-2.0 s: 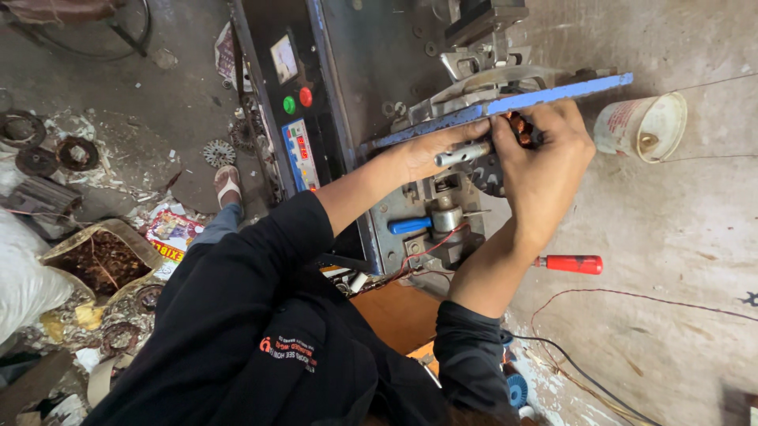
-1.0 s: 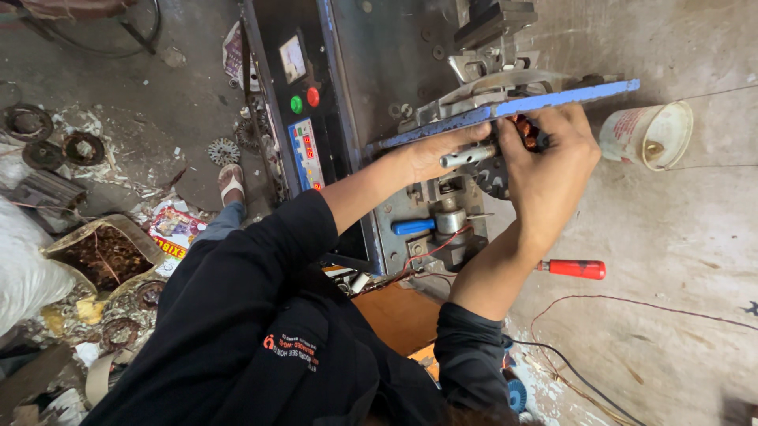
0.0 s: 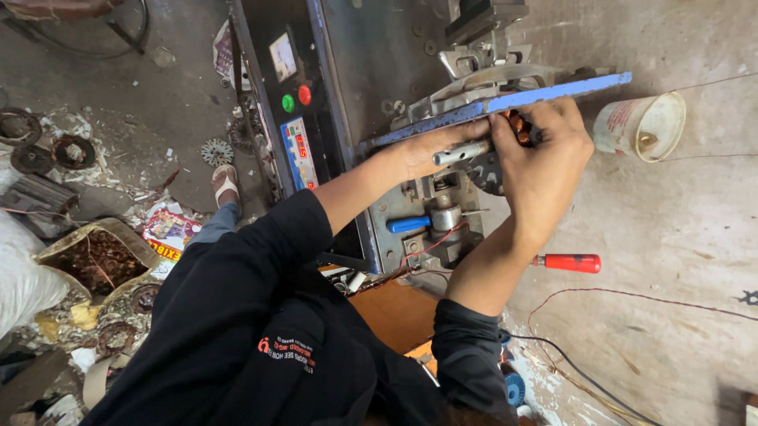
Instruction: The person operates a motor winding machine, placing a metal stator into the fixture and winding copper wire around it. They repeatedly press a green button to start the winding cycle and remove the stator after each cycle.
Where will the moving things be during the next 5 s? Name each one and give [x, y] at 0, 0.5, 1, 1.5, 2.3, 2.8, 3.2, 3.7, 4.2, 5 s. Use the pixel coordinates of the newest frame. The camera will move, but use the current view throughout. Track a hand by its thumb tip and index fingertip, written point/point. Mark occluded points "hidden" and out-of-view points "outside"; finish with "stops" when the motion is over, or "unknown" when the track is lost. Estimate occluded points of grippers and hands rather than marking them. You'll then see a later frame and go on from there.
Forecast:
round metal stator with shaft and copper windings: [494, 150] [492, 149] [492, 149] [492, 149] [492, 151] [493, 151] [496, 153] [509, 146] [513, 151] [498, 153]
left hand: [480, 130]/[493, 117] [479, 126]/[493, 119] [477, 125]/[491, 112] [476, 126]/[490, 114] [478, 128]/[494, 114] [477, 125]/[490, 111] [481, 126]/[495, 115] [443, 228]/[460, 215] outside outside

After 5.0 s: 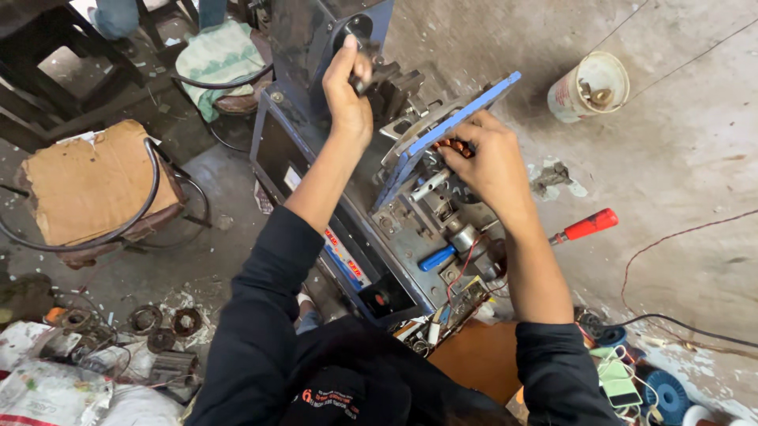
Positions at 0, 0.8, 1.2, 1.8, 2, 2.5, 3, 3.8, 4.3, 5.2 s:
round metal stator with shaft and copper windings: [457, 166] [452, 164] [452, 166] [458, 175] [455, 178] [475, 194] [478, 159] [485, 156] [487, 155] [472, 164]
left hand: [344, 37]/[356, 68] [451, 191]/[423, 148] [451, 188]/[431, 154] [452, 200]/[445, 164] [451, 200]/[437, 158] [443, 186]/[473, 154] [442, 141]/[460, 129] [454, 142]/[465, 134] [458, 145]/[468, 136] [344, 253]/[329, 224]
right hand: [445, 152]/[443, 132] [444, 149]/[441, 125] [448, 156]/[451, 129] [453, 173]/[460, 152] [457, 168]/[458, 156] [480, 188]/[482, 177] [473, 143]/[477, 127] [472, 134]/[472, 124] [468, 132]/[473, 122] [468, 141]/[472, 128]

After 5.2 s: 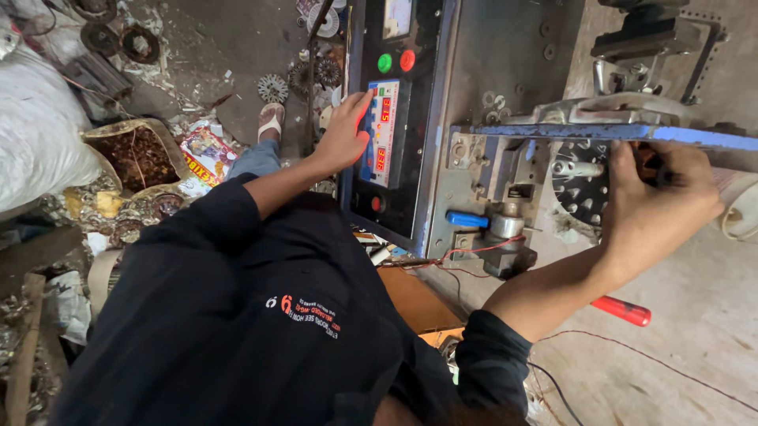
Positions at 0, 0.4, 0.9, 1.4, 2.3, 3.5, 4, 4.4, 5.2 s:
round metal stator with shaft and copper windings: [597, 178] [601, 174] [609, 172] [604, 176] [612, 177] [596, 190] [607, 193] [607, 212] [612, 187]
left hand: [357, 134]/[367, 92] [357, 129]/[365, 86] [531, 150]/[547, 136] [594, 138]/[606, 123] [597, 138]/[608, 126] [576, 168]/[586, 148] [603, 179]/[603, 175] [586, 173]/[590, 170] [604, 162]/[617, 161]
right hand: [621, 153]/[644, 146] [624, 146]/[646, 144] [630, 142]/[662, 130] [634, 145]/[666, 130] [643, 147]/[671, 131] [596, 138]/[619, 121] [592, 142]/[614, 133] [615, 165]/[638, 157] [635, 156]/[665, 146]

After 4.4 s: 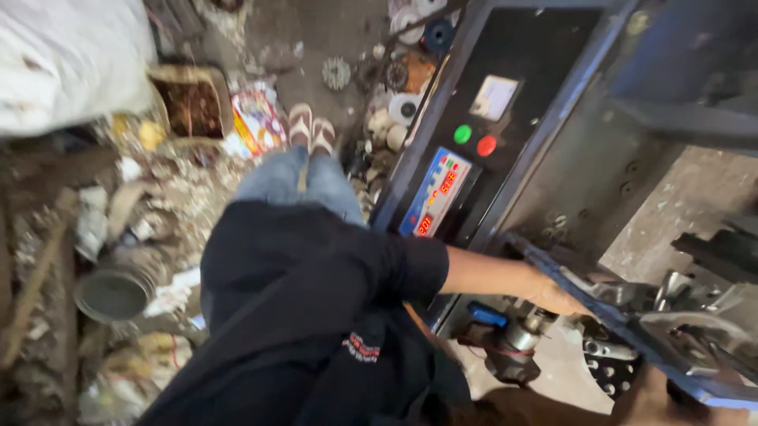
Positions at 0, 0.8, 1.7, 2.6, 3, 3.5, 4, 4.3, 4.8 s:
round metal stator with shaft and copper windings: [622, 361] [637, 346] [632, 349] [618, 320] [649, 352] [644, 350] [619, 346] [612, 347] [623, 345]
left hand: [608, 304]/[610, 299] [634, 313]/[643, 313] [610, 299]/[619, 297] [554, 270]/[553, 267] [594, 263]/[608, 274] [589, 262]/[607, 277] [571, 262]/[594, 277] [567, 264]/[592, 277] [575, 259]/[602, 277]
right hand: [657, 347]/[681, 350] [678, 346]/[707, 350] [695, 366]/[730, 365] [720, 365]/outside [746, 386]/outside [756, 383]/outside [732, 371]/outside [731, 369]/outside [749, 382]/outside

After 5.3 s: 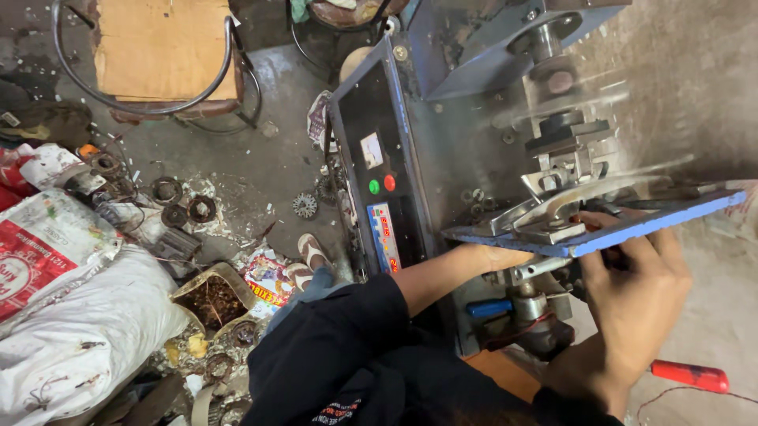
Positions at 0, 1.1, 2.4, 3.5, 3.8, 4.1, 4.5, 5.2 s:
round metal stator with shaft and copper windings: [577, 260] [577, 259] [572, 256] [576, 245] [583, 257] [582, 277] [582, 279] [605, 258]
metal winding flyer arm with hub: [554, 80] [554, 80] [554, 80] [554, 80] hidden hidden hidden [499, 141]
left hand: [535, 210]/[566, 211] [518, 203]/[550, 202] [524, 238]/[544, 213] [528, 214]/[547, 199] [541, 245]/[562, 234] [474, 269]/[490, 259] [411, 153]/[402, 170] [523, 165]/[518, 103]
right hand: [586, 235]/[594, 209] [588, 231]/[605, 212] [588, 234]/[597, 210] [593, 238]/[603, 216] [596, 240]/[602, 226] [594, 256]/[597, 247] [594, 255]/[591, 248] [608, 244]/[614, 226]

